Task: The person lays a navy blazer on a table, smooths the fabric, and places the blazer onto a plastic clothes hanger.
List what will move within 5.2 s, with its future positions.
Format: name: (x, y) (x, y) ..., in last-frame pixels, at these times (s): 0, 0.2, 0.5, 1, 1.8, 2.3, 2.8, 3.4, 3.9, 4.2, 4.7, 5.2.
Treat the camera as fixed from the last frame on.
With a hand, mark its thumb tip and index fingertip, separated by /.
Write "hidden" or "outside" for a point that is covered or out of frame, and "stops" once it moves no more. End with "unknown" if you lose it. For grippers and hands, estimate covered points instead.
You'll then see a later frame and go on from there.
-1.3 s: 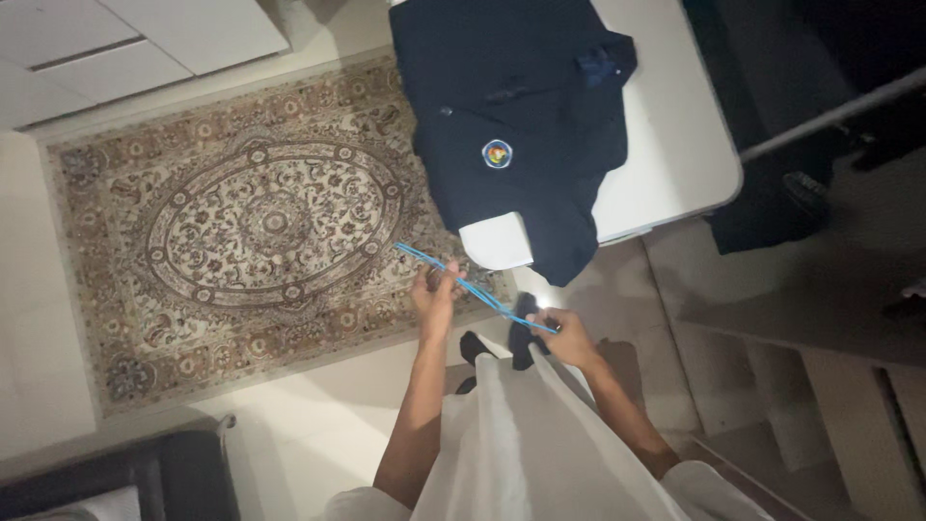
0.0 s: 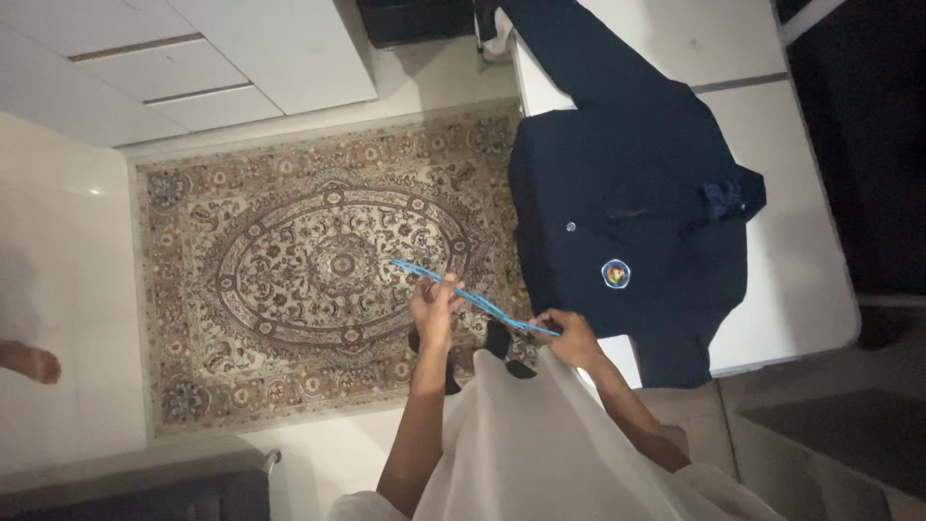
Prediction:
blue clothes hanger: (480, 302) (466, 288) (459, 271) (472, 251) (593, 176) (686, 150) (826, 140) outside (909, 51) (870, 79) (881, 98) (853, 127)
navy blazer: (629, 217) (629, 217) (629, 217) (629, 217) (629, 217) (629, 217) (629, 217) (629, 217) (707, 180) (716, 158) (719, 155) (697, 168)
left hand: (448, 279)/(440, 276) (437, 265)/(433, 262) (424, 246)/(423, 244) (452, 215)/(435, 208) (583, 132)/(556, 116) (689, 112)/(650, 96) (739, 112)/(736, 96) (790, 179)/(788, 173) (844, 185)/(826, 180) (867, 158)/(849, 154) (840, 115)/(836, 105) (813, 55)/(796, 56)
right hand: (534, 331)/(537, 323) (519, 320)/(520, 311) (509, 299)/(512, 297) (514, 295)/(515, 292) (612, 205)/(640, 189) (741, 155)/(729, 158) (878, 164)/(849, 169) outside outside outside/(900, 76) outside (906, 123)/(908, 113)

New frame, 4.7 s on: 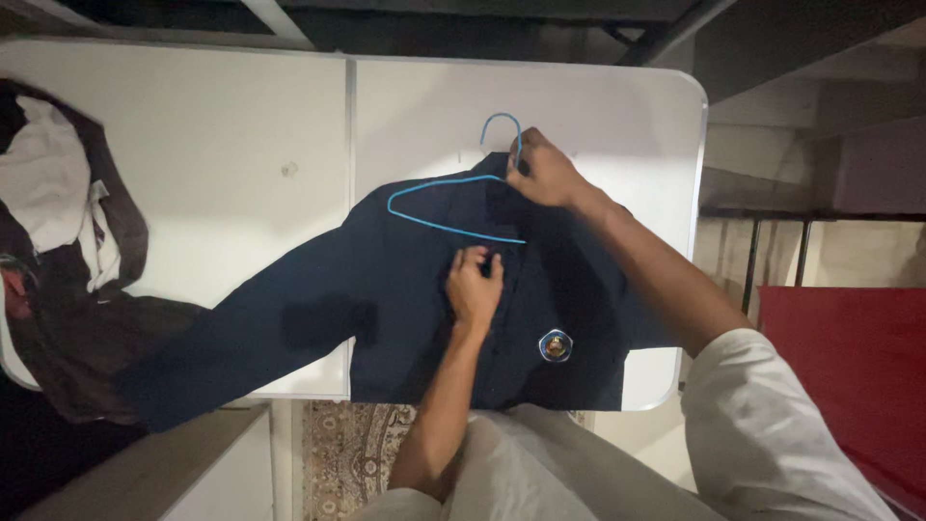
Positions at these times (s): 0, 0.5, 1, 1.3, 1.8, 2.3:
blue clothes hanger: (501, 208) (517, 225) (528, 247) (524, 256) (517, 225) (510, 205)
navy blazer: (489, 294) (492, 305) (502, 308) (502, 312) (505, 304) (504, 289)
left hand: (499, 255)/(488, 252) (432, 236)/(426, 245) (414, 248)/(408, 249) (436, 249)/(429, 254) (479, 262)/(465, 269) (472, 279)/(464, 272)
right hand: (510, 173)/(513, 162) (535, 185)/(526, 172) (540, 210)/(528, 196) (532, 224)/(526, 211) (517, 192)/(520, 179) (506, 154)/(523, 128)

